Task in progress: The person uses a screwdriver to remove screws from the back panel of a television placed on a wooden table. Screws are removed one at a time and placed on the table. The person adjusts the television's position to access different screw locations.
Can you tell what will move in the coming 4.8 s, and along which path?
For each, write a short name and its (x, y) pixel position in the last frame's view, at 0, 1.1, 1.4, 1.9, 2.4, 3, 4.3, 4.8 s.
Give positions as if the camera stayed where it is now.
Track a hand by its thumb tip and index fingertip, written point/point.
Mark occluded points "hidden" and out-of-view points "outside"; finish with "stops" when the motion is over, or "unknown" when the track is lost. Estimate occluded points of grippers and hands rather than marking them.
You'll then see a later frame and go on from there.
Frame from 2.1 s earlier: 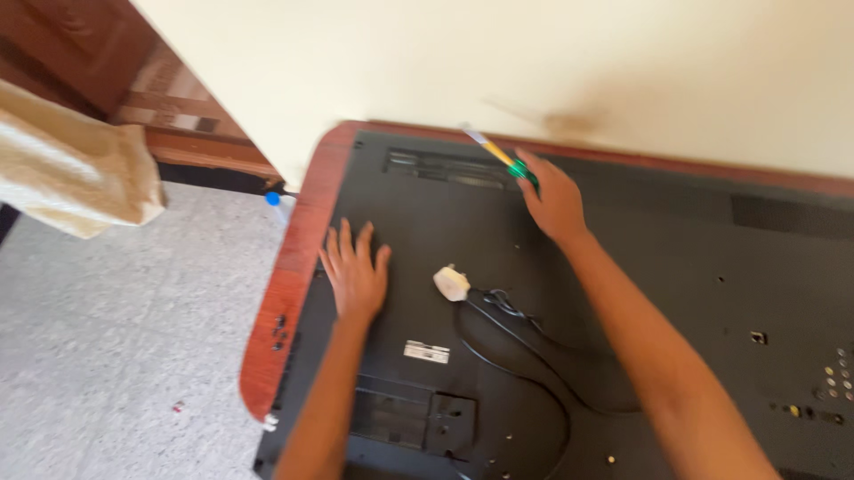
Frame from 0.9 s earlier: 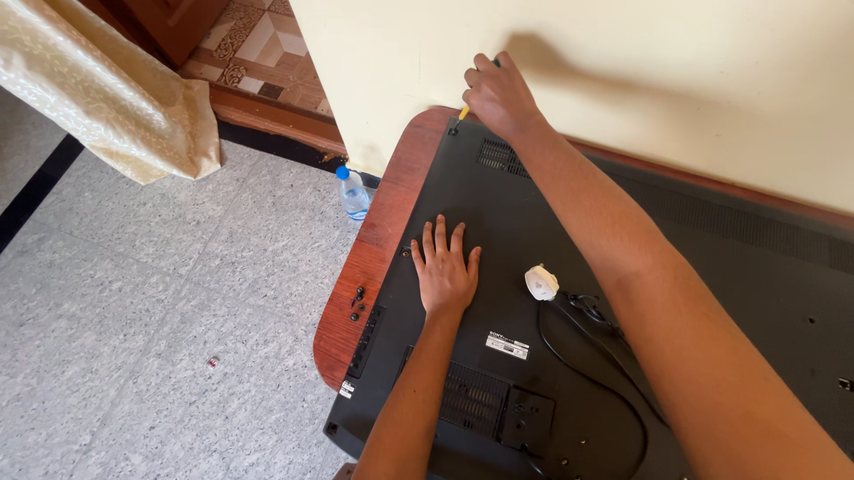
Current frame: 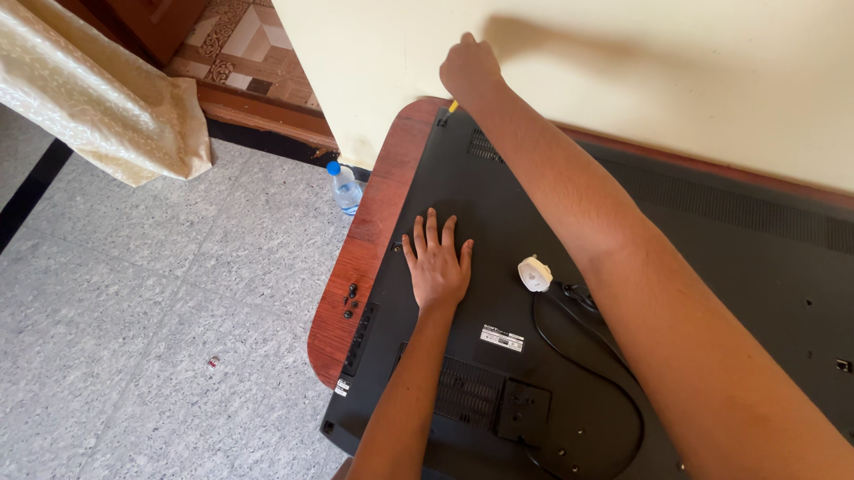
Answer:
right hand: (464, 83)/(466, 77) (474, 102)/(478, 95) (471, 81)/(474, 81) stops

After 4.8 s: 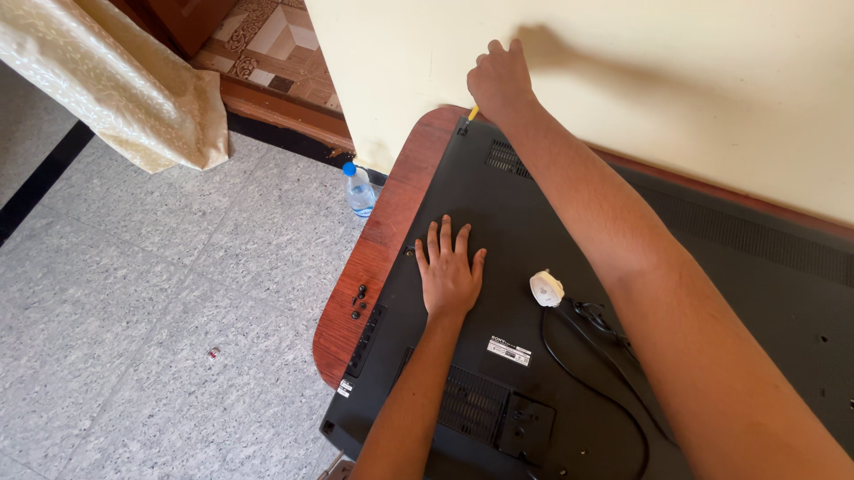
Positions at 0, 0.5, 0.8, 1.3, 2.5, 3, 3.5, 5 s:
green and yellow screwdriver: (475, 111) (474, 111) (473, 114) (473, 111) (470, 115) (468, 119) (480, 93) (640, 248)
thin silver metal screwdriver: hidden (298, 447) (298, 447) hidden hidden hidden hidden (280, 425)
left hand: (482, 249)/(464, 225) (481, 249)/(463, 225) (480, 248)/(462, 224) (479, 248)/(461, 224) (479, 248)/(460, 224) (479, 249)/(460, 225) (477, 247)/(459, 222) (287, 360)/(254, 365)
right hand: (488, 88)/(489, 92) (486, 89)/(484, 85) (488, 98)/(488, 88) (489, 93)/(489, 83) (482, 93)/(481, 83) (476, 95)/(476, 88) (503, 99)/(496, 86) (650, 272)/(659, 257)

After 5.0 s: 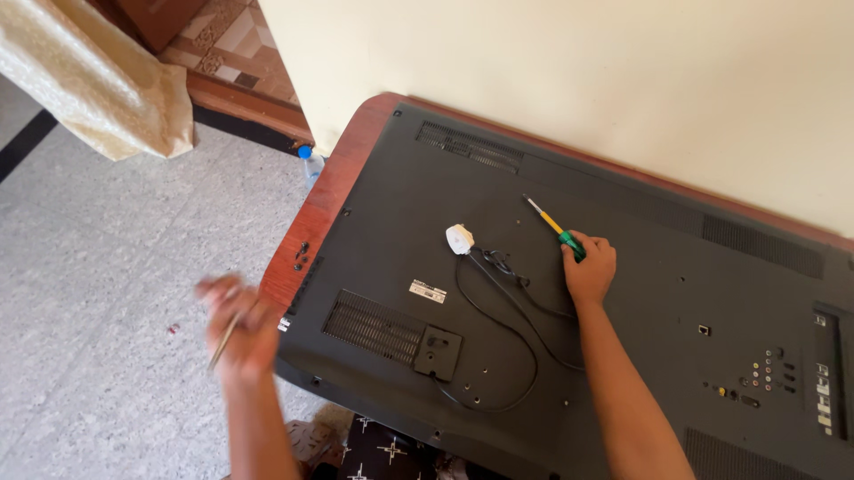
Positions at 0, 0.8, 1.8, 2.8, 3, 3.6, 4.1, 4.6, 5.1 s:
thin silver metal screwdriver: (223, 341) (404, 141) (415, 112) (430, 77) (437, 77) (433, 106) (441, 107) (433, 105) (425, 102)
left hand: (235, 295)/(205, 295) (398, 208)/(387, 189) (409, 232)/(400, 208) stops
right hand: (564, 248)/(571, 234) (423, 152)/(419, 146) (424, 102)/(419, 103) (439, 85)/(434, 81) (447, 91)/(438, 84) (443, 99)/(443, 97) (448, 96)/(443, 99) (440, 95)/(436, 98) (428, 91)/(425, 95)

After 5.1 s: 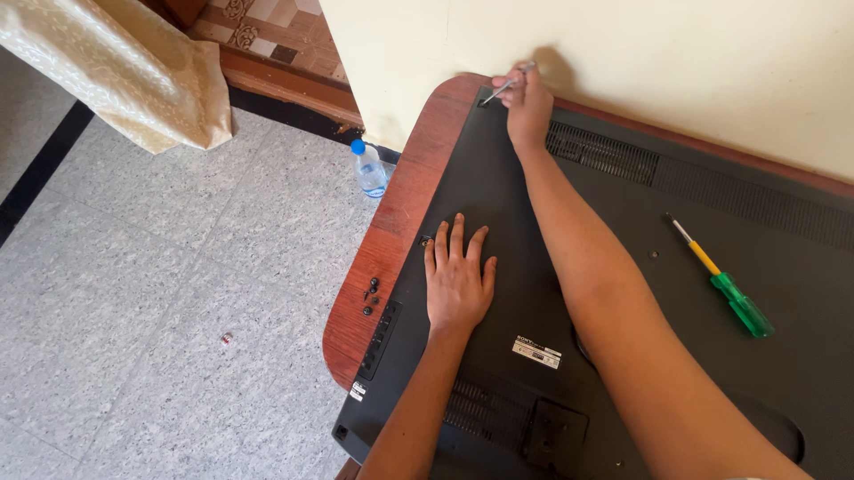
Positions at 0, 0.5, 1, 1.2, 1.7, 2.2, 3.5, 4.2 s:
thin silver metal screwdriver: (508, 84) (492, 81) (491, 85) (489, 86) (510, 138) (506, 128) (499, 86) (497, 83)
right hand: (514, 69)/(508, 74) (488, 60)/(489, 78) (499, 65)/(496, 67) (496, 68)/(495, 68) (494, 89)/(499, 82) (518, 130)/(518, 132) (514, 75)/(503, 74) (512, 76)/(499, 75)

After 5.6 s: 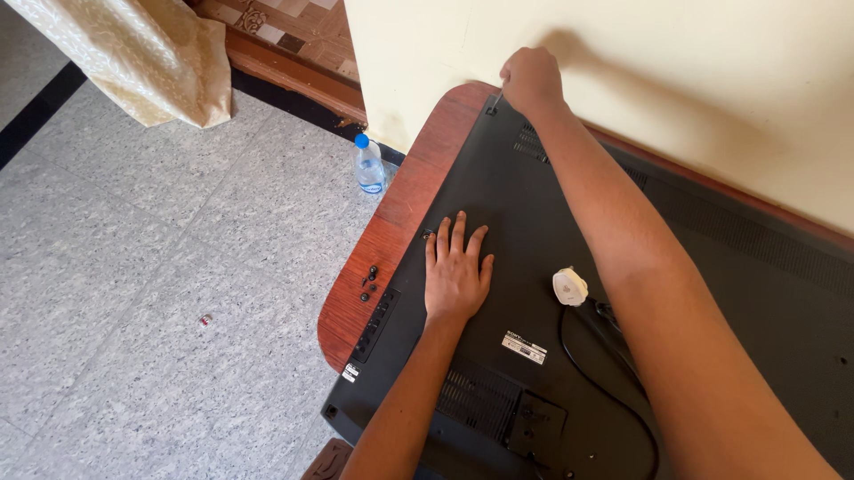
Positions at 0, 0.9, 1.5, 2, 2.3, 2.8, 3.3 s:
right hand: (510, 77)/(502, 74) (502, 74)/(496, 67) (497, 83)/(500, 66) (489, 83)/(491, 75) (503, 80)/(499, 68) (496, 112)/(501, 107) (490, 111)/(504, 101)

